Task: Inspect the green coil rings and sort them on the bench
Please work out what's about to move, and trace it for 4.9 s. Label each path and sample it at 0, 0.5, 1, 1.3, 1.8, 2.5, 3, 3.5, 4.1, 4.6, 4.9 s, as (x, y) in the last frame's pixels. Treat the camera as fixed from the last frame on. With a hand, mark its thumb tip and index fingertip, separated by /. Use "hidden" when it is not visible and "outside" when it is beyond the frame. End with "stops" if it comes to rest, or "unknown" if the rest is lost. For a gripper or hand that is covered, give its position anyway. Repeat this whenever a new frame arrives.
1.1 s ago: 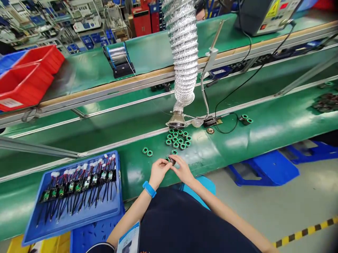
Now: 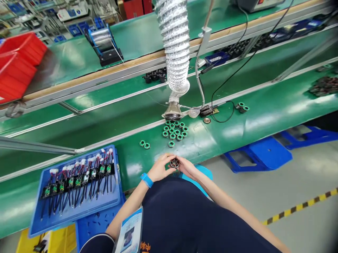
green coil ring: (174, 163) (160, 154) (168, 162) (170, 164) (173, 164) (172, 164) (172, 169) (170, 174) (166, 175) (165, 166) (164, 166)
left hand: (175, 169)/(177, 158) (155, 154)/(162, 155) (160, 159)/(169, 165) (171, 169)/(168, 160) (176, 168)/(172, 158) (175, 171)/(172, 159) (160, 177)/(168, 172) (160, 182)/(165, 181) (161, 175)/(157, 176) (158, 174)/(160, 169) (156, 175)/(159, 172)
right hand: (176, 157)/(170, 158) (171, 161)/(168, 152) (171, 166)/(168, 156) (171, 172)/(171, 158) (178, 168)/(175, 158) (171, 164)/(169, 157) (169, 167)/(166, 171) (165, 174)/(163, 175) (164, 176)/(160, 169) (165, 163)/(160, 169) (162, 165)/(159, 167)

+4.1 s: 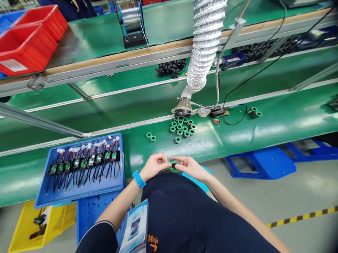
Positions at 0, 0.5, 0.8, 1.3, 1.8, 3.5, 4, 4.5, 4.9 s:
green coil ring: (174, 166) (174, 157) (172, 157) (175, 154) (173, 155) (174, 135) stops
green coil ring: (153, 138) (153, 138) (153, 138) (153, 138) (153, 138) (153, 138) (154, 139) (179, 152) (181, 157)
left hand: (172, 165)/(167, 165) (168, 164)/(171, 159) (166, 164)/(169, 161) (171, 159)/(168, 155) (168, 162)/(170, 160) (171, 135)/(168, 132) (156, 140)/(157, 140) (185, 158)/(181, 154) (186, 165)/(184, 149)
right hand: (175, 166)/(169, 160) (176, 154)/(170, 159) (174, 155)/(169, 157) (176, 155)/(174, 151) (174, 156)/(173, 155) (183, 155)/(181, 157) (178, 153)/(178, 156) (186, 146)/(178, 147) (189, 148)/(176, 152)

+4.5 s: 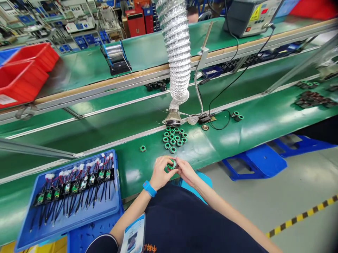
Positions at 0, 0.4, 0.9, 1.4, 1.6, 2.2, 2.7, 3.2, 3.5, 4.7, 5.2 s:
left hand: (177, 170)/(173, 166) (178, 177)/(175, 162) (174, 170)/(174, 167) (166, 168)/(167, 171) (165, 168)/(165, 171) (172, 170)/(172, 160) (173, 165)/(173, 156) (165, 169)/(172, 164) (161, 172)/(172, 172) unknown
right hand: (177, 158)/(170, 160) (178, 160)/(168, 165) (176, 169)/(172, 162) (173, 168)/(167, 166) (170, 170)/(166, 163) (173, 162)/(167, 158) (172, 159)/(169, 154) (172, 161)/(168, 159) (171, 166)/(167, 165) (179, 163)/(173, 164) (177, 166)/(173, 166)

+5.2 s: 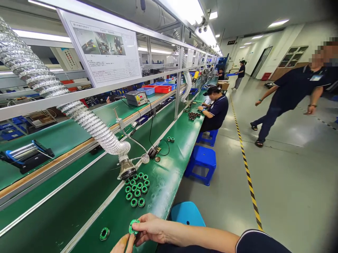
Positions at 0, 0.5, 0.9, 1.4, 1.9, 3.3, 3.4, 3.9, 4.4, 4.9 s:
green coil ring: (135, 227) (134, 223) (140, 218) (141, 224) (140, 226) (139, 219) (140, 216) (156, 207) (150, 196) (149, 196)
green coil ring: (105, 234) (105, 234) (105, 234) (105, 234) (105, 234) (105, 234) (105, 234) (105, 234) (114, 241) (135, 230)
right hand: (132, 227)/(134, 230) (132, 233)/(136, 215) (133, 223)/(133, 219) (134, 227)/(136, 219) (133, 224)/(133, 229) (133, 222)/(136, 214) (134, 220)/(136, 213) (149, 203)/(152, 205) (145, 195)/(147, 195) (133, 231)/(133, 226)

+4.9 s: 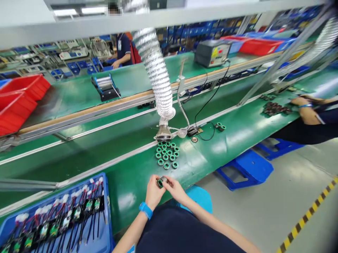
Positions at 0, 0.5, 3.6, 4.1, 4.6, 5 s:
green coil ring: (161, 182) (170, 185) (180, 183) (177, 181) (177, 180) (178, 177)
left hand: (165, 185)/(161, 181) (172, 192)/(171, 181) unknown
right hand: (163, 185)/(162, 180) (175, 179)/(168, 186) (184, 182)/(176, 186) (182, 181)/(176, 181) (179, 180)/(176, 177) (181, 179)/(177, 178)

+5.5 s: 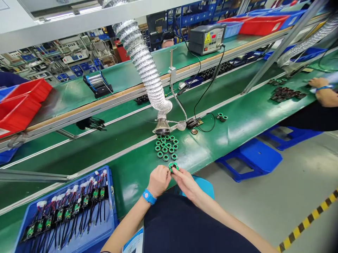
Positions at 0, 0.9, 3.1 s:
green coil ring: (173, 167) (183, 174) (179, 156)
bundle of black wires: hidden (121, 167) outside
left hand: (169, 172)/(169, 174) (180, 180)/(190, 190) outside
right hand: (173, 169)/(172, 168) (182, 179)/(183, 173) (179, 153)/(183, 154)

